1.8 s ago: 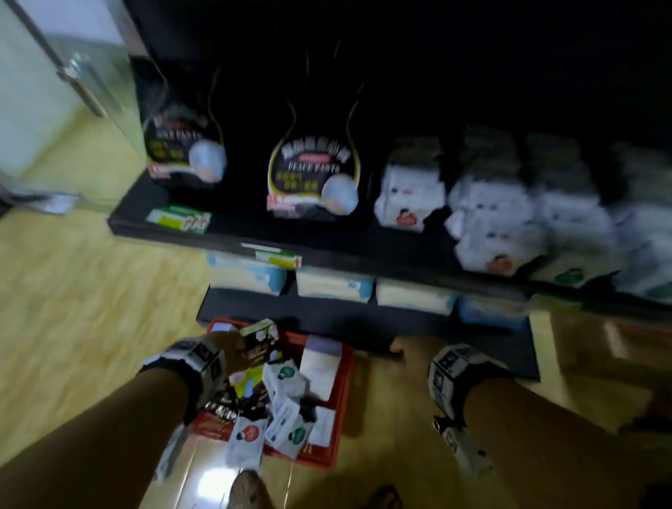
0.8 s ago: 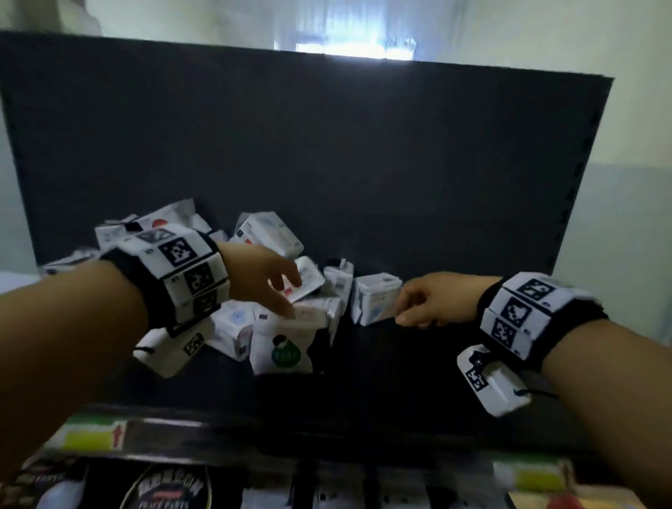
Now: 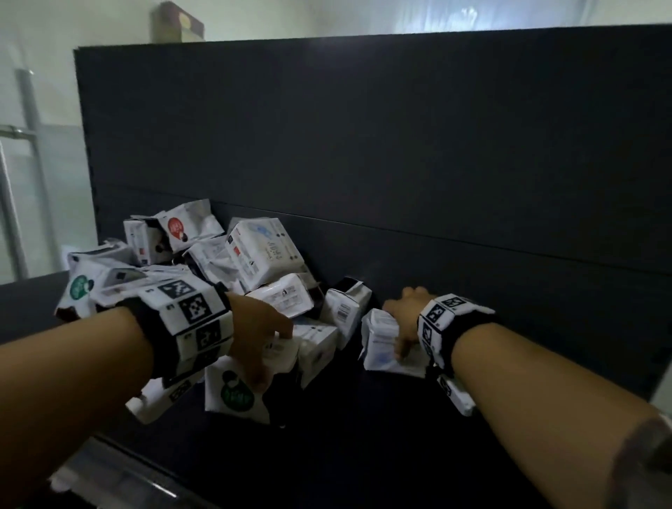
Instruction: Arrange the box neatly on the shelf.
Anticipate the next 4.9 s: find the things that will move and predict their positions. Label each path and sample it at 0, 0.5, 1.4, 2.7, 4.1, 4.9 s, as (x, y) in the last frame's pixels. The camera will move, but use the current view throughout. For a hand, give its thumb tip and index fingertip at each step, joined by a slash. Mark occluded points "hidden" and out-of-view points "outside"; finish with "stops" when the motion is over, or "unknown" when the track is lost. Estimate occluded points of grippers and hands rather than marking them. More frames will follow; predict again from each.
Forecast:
white pack with red logo: (391, 342) (540, 308) (565, 319) (571, 382) hidden (589, 384)
white pack with red logo: (345, 309) (345, 309) (345, 309) (345, 309) (423, 357) (467, 372)
white pack with green logo: (250, 382) (392, 393) (418, 399) (395, 390) (358, 392) (364, 406)
left hand: (268, 388)/(292, 339) (409, 394)/(416, 352) (579, 285)/(528, 252) (400, 397)/(420, 353) (361, 380)/(378, 335) (472, 320)/(462, 309)
right hand: (392, 363)/(382, 315) (549, 350)/(533, 282) (605, 285)/(573, 236) (594, 406)/(612, 400) (435, 398)/(429, 334) (587, 393)/(572, 346)

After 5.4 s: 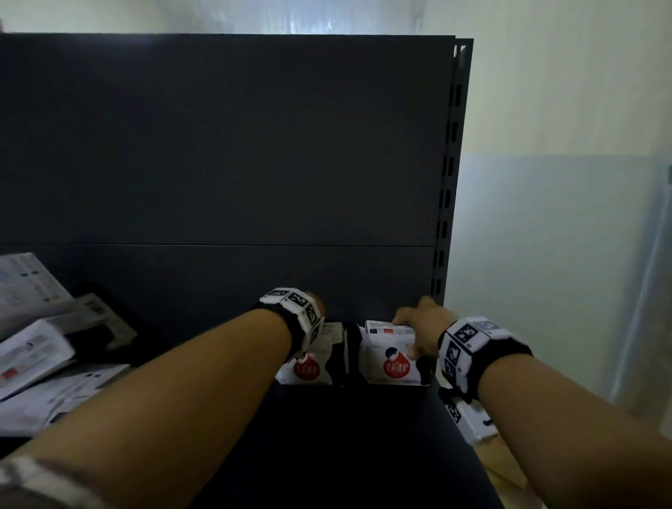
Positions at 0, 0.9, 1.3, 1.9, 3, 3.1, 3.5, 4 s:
white pack with red logo: (395, 354) (397, 343) stops
white pack with red logo: (262, 369) (293, 350) stops
white pack with green logo: (140, 452) (140, 452) (121, 438) (186, 390) (154, 364) (154, 364) (190, 358) (221, 353)
white pack with red logo: hidden (15, 359) (5, 359) hidden (99, 259) (99, 272) (161, 368) (279, 394)
right hand: (409, 357)/(393, 323) (250, 335)/(265, 303) (82, 450)/(113, 391) (180, 393)/(199, 359) (152, 221)/(152, 271) (139, 222)/(148, 263) (182, 360)/(188, 322) (276, 391)/(308, 340)

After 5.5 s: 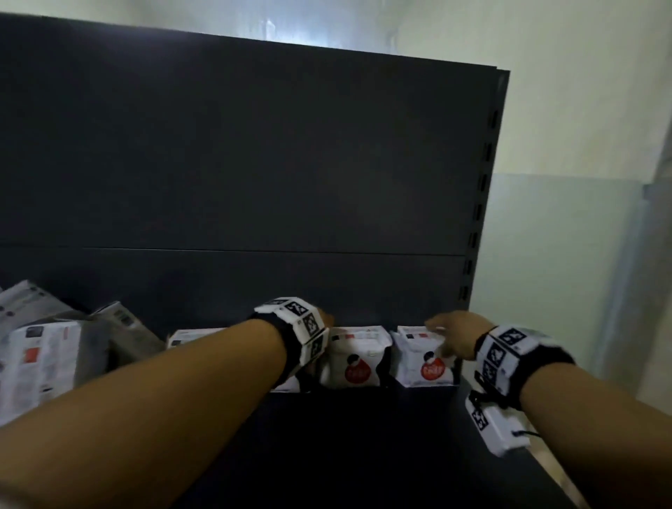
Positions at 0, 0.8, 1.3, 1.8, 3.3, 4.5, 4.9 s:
white pack with red logo: (50, 365) (50, 365) (50, 365) (54, 372) (234, 430) (261, 408) (360, 345)
white pack with red logo: hidden hidden (90, 443) (76, 444) (373, 370) (460, 399) (447, 388)
left hand: (313, 358)/(326, 330) (243, 329)/(251, 289) outside/(2, 285) (43, 344)/(114, 304) (262, 415)/(283, 345) (267, 403)/(267, 359) (354, 346)/(339, 328)
right hand: (437, 351)/(425, 321) (387, 330)/(394, 300) (121, 449)/(123, 381) (33, 442)/(94, 381) (388, 308)/(352, 329) (461, 395)/(441, 361) (438, 378)/(430, 336)

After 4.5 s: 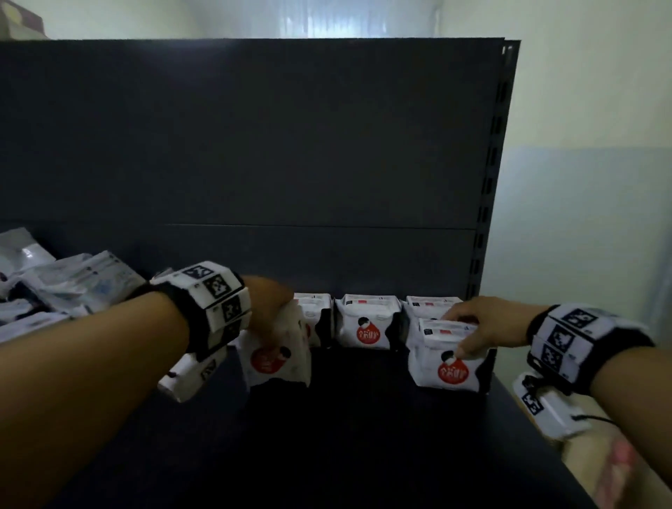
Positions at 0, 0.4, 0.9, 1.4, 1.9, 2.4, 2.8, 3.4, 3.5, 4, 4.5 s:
white pack with red logo: (275, 348) (356, 300) (367, 327) (351, 340) hidden hidden hidden (326, 335) stops
white pack with red logo: (452, 356) (442, 346) (419, 351) stops
white pack with green logo: (164, 295) (164, 295) (164, 295) (164, 295) (164, 295) (154, 312) (149, 292) (243, 276) (275, 280) (274, 310) (217, 339)
white pack with red logo: (100, 281) (100, 281) (100, 281) (100, 281) (100, 281) (100, 281) (100, 281) (100, 281) (100, 281) (181, 345) (176, 262)
left hand: (280, 346)/(283, 313) (350, 300)/(343, 289) (342, 290)/(324, 268) (196, 223)/(186, 228) (24, 254)/(17, 251) outside (29, 266)/(13, 273) (151, 301)/(147, 285) (169, 304)/(167, 289) (180, 346)/(171, 310) (180, 279)/(167, 195)
right hand: (454, 353)/(442, 325) (435, 338)/(433, 304) (369, 330)/(362, 295) (335, 332)/(347, 292) (168, 304)/(194, 279) (132, 309)/(159, 277) (138, 293)/(167, 255) (263, 282)/(272, 290) (293, 283)/(306, 296) (286, 310)/(298, 292) (236, 347)/(263, 312)

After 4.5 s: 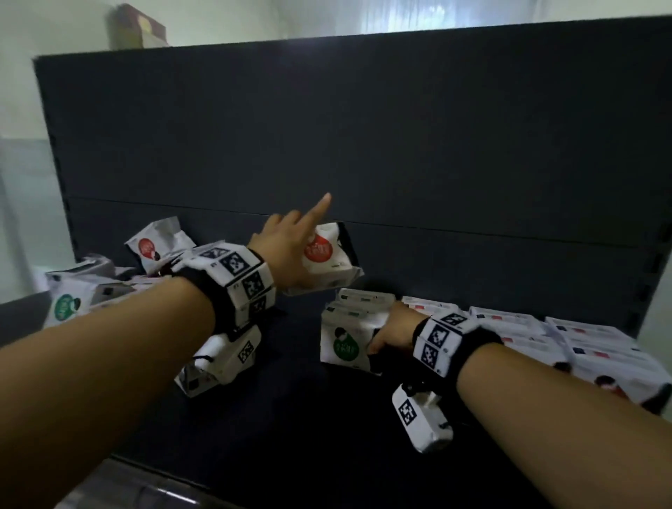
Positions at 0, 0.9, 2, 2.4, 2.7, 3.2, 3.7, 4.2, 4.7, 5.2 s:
white pack with red logo: (323, 258) (431, 324) hidden hidden hidden hidden (424, 335) stops
white pack with red logo: hidden hidden (194, 357) (212, 348) (259, 279) (252, 258) (355, 287) (413, 385) (411, 391) (411, 391)
white pack with green logo: (169, 321) (169, 321) (169, 321) (169, 321) (169, 321) (172, 326) (175, 331) (200, 338) (339, 250) (364, 277)
left hand: (334, 275)/(325, 191) (357, 341)/(365, 281) (156, 287)/(162, 256) (164, 299)/(172, 271) (227, 313)/(260, 268) (260, 275)/(266, 272) (188, 327)/(181, 298) (214, 343)/(208, 283) (320, 281)/(328, 220) (326, 265)/(308, 206)
right hand: (368, 348)/(386, 315) (448, 338)/(443, 300) (161, 347)/(194, 321) (188, 351)/(213, 340) (284, 249)/(272, 275) (299, 243)/(295, 254) (373, 280)/(378, 264) (412, 382)/(411, 329) (403, 234)/(383, 293) (384, 260)/(380, 274)

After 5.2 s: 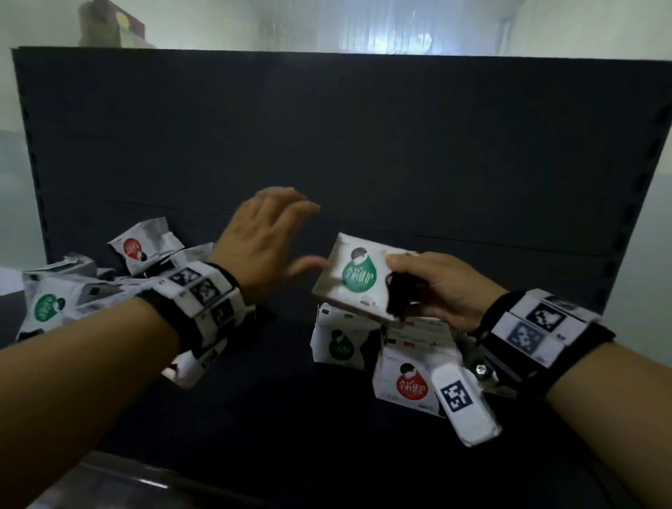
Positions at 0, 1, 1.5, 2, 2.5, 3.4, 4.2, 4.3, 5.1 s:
white pack with green logo: (363, 277) (330, 366) (330, 366) (330, 366) (330, 366) (330, 366) (330, 366) (330, 366) hidden
white pack with red logo: (226, 306) (226, 306) (204, 314) (226, 292) (342, 276) (584, 298) (601, 337) (590, 338) (601, 407)
white pack with red logo: hidden (106, 331) (105, 325) (138, 338) (208, 360) (495, 447) (524, 450) (524, 450) (563, 422)
left hand: (330, 265)/(312, 209) (104, 284)/(104, 265) (128, 329)/(108, 303) (149, 328)/(145, 304) (196, 355)/(222, 318) (474, 435)/(485, 378) (617, 347)/(595, 322) (620, 352)/(590, 321) (558, 406)/(539, 319)
right hand: (383, 261)/(378, 275) (211, 285)/(244, 282) (188, 314)/(221, 299) (217, 273)/(235, 275) (353, 234)/(351, 262) (644, 268)/(603, 296) outside/(602, 320) (641, 332)/(594, 328) (618, 411)/(610, 361)

